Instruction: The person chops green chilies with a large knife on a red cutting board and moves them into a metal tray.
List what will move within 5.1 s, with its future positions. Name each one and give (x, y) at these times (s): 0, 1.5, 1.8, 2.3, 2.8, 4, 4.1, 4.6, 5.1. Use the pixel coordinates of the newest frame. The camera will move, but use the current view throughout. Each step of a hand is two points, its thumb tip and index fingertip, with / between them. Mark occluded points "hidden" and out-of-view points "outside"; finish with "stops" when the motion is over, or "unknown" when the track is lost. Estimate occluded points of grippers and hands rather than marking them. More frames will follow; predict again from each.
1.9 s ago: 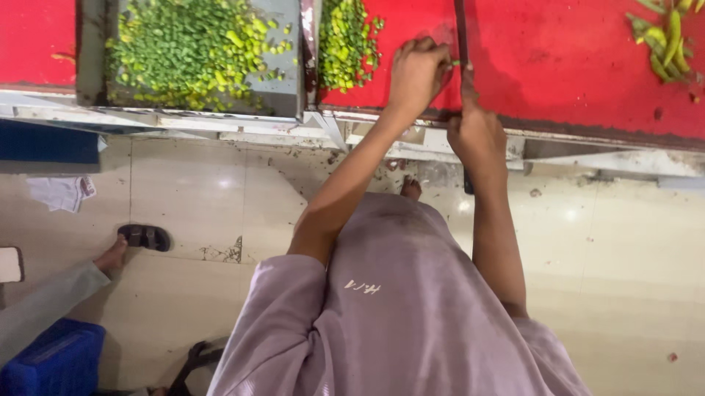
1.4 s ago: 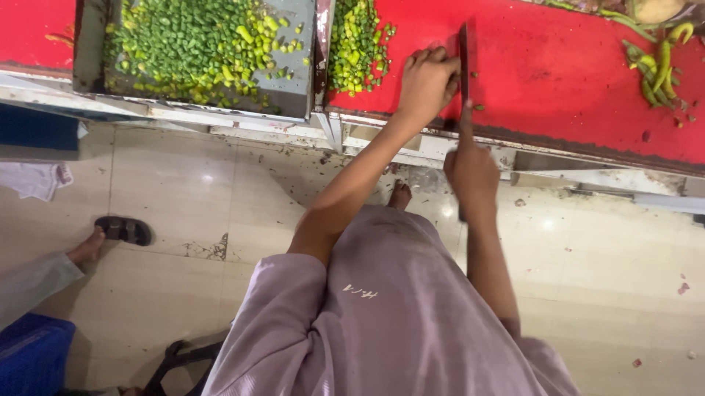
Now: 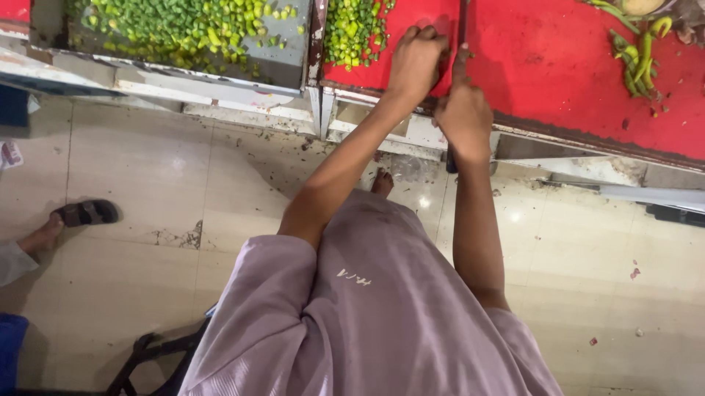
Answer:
large knife with black handle: (460, 64) (451, 62) (448, 76) (448, 74) (448, 56) (431, 85) (432, 83) (432, 80) (439, 67)
left hand: (437, 56)/(443, 52) (431, 55)/(436, 50) (429, 58)/(433, 51) (428, 56)/(432, 53) (426, 57)/(428, 50) (422, 62)/(422, 57) (421, 57)/(421, 53) (421, 59)/(424, 33) (424, 86)/(424, 59)
right hand: (447, 102)/(470, 47) (441, 105)/(462, 52) (437, 115)/(457, 66) (438, 114)/(457, 59) (435, 95)/(453, 43) (420, 131)/(439, 75) (424, 129)/(441, 75) (424, 122)/(443, 72) (429, 102)/(444, 60)

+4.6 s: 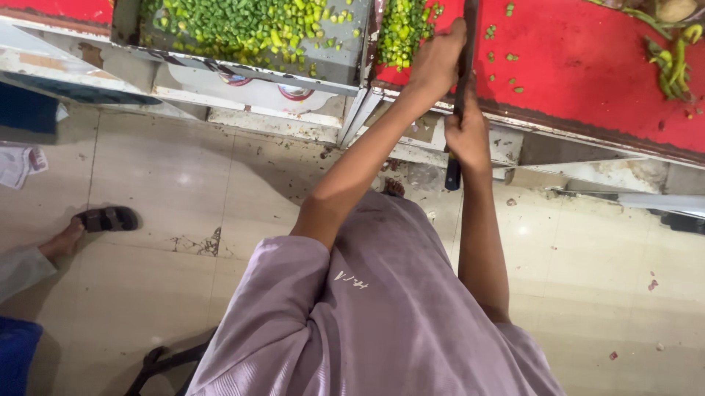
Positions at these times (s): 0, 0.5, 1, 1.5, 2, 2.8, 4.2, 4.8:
large knife with black handle: (465, 77) (471, 64) (535, 111) (446, 76) (479, 74) (661, 201) (532, 125) (558, 165)
bunch of green chilies: hidden hidden hidden hidden hidden (686, 84) (492, 39) (470, 44)
left hand: (451, 58)/(456, 32) (455, 84)/(457, 57) (337, 177)/(336, 170) (342, 184)/(337, 176) (343, 187)/(341, 181) (633, 95)/(649, 82) (484, 53)/(489, 24) (466, 48)/(470, 36)
right hand: (455, 118)/(477, 69) (460, 100)/(477, 57) (514, 141)/(546, 97) (440, 108)/(454, 68) (463, 108)/(488, 63) (614, 218)/(672, 209) (530, 167)/(546, 119) (555, 200)/(559, 158)

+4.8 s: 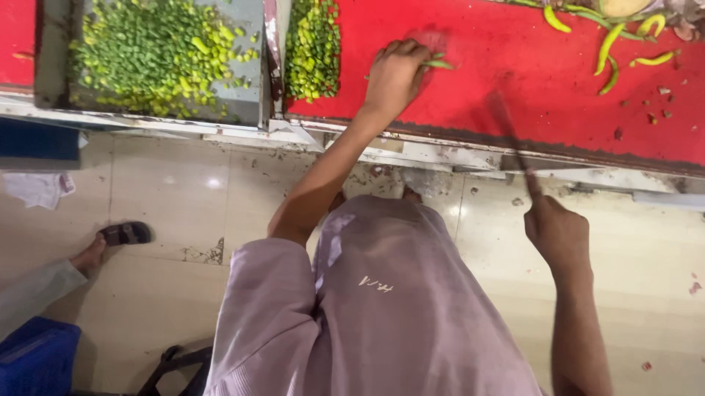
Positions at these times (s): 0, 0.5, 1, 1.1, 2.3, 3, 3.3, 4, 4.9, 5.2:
large knife with black handle: (527, 172) (467, 113) (452, 86) (450, 86) (434, 109) (454, 94) (541, 107) (452, 97) (437, 109) (435, 85)
bunch of green chilies: (427, 62) (421, 58) (417, 61) (418, 60) (388, 75) (409, 65) (416, 57) (416, 65) (414, 63) (410, 60)
left hand: (426, 65)/(427, 55) (420, 67)/(423, 52) (423, 76)/(415, 56) (421, 75)/(419, 56) (419, 63)/(421, 60) (426, 73)/(421, 54) (413, 73)/(416, 45) (421, 72)/(416, 59) (418, 66)/(416, 58) (416, 66)/(411, 58)
right hand: (528, 207)/(524, 165) (457, 155)/(477, 108) (445, 130)/(457, 80) (445, 132)/(457, 83) (430, 155)/(443, 102) (444, 133)/(461, 83) (515, 133)/(560, 94) (448, 143)/(459, 90) (437, 155)/(442, 104) (438, 125)/(442, 68)

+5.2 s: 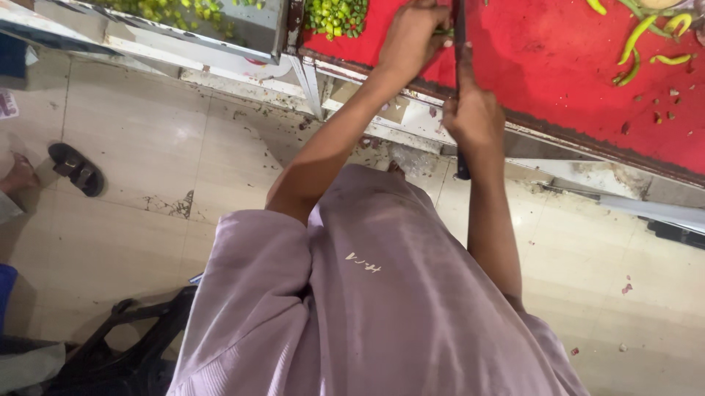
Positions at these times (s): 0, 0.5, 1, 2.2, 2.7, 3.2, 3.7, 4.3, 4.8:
large knife with black handle: (463, 64) (461, 68) (463, 66) (453, 48) (453, 59) (438, 81) (444, 68) (442, 64) (438, 62)
bunch of green chilies: (443, 32) (443, 27) (442, 25) (438, 22) (439, 28) (432, 26) (434, 23) (434, 22) (425, 26)
left hand: (447, 39)/(445, 29) (453, 34)/(442, 19) (440, 33)/(438, 20) (439, 26)/(435, 19) (436, 32)/(443, 19) (434, 28)/(434, 22) (434, 33)/(427, 24) (433, 27)/(435, 24) (424, 30)/(425, 24)
right hand: (457, 106)/(475, 47) (456, 114)/(470, 60) (446, 112)/(471, 55) (446, 98)/(460, 37) (443, 111)/(461, 51) (434, 127)/(445, 75) (433, 114)/(449, 61) (433, 115)/(449, 56) (432, 116)/(445, 56)

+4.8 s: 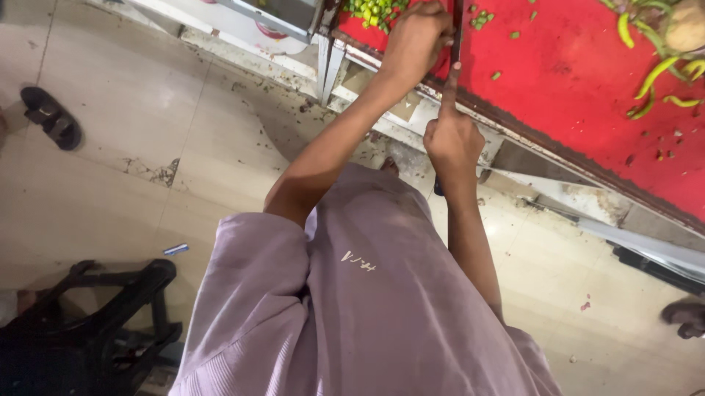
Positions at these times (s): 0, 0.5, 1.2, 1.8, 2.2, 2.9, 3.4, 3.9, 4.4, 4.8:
large knife with black handle: (454, 73) (458, 70) (450, 79) (447, 79) (455, 70) (446, 69) (451, 71) (452, 70) (449, 74) (443, 83)
bunch of green chilies: (447, 34) (448, 44) (443, 45) (443, 45) (441, 45) (435, 44) (442, 39) (440, 40) (435, 35) (434, 32)
left hand: (445, 39)/(447, 32) (446, 45)/(446, 38) (435, 48)/(443, 44) (436, 47)/(443, 42) (434, 47)/(443, 43) (428, 42)/(435, 38) (430, 43)/(437, 40) (431, 42)/(436, 37) stops
right hand: (439, 125)/(462, 68) (440, 117)/(469, 54) (431, 130)/(459, 73) (428, 127)/(457, 71) (441, 115)/(466, 53) (435, 112)/(461, 51) (437, 122)/(461, 65) (436, 121)/(462, 59) (439, 126)/(458, 67) (432, 134)/(450, 78)

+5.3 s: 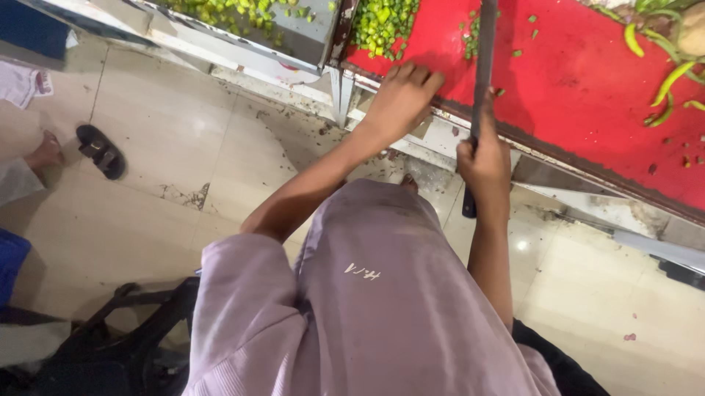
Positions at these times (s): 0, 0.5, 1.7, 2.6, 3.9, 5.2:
large knife with black handle: (479, 101) (537, 156) (481, 68) (479, 127) (495, 86) (497, 100)
left hand: (425, 106)/(436, 83) (424, 86)/(433, 74) (409, 92)/(419, 81) (470, 77)/(482, 74) (480, 63)/(478, 59) (485, 83)/(485, 77)
right hand: (469, 150)/(495, 95) (507, 186)/(555, 150) (452, 116)/(495, 65) (457, 170)/(492, 122) (476, 122)/(507, 76) (483, 139)/(511, 89)

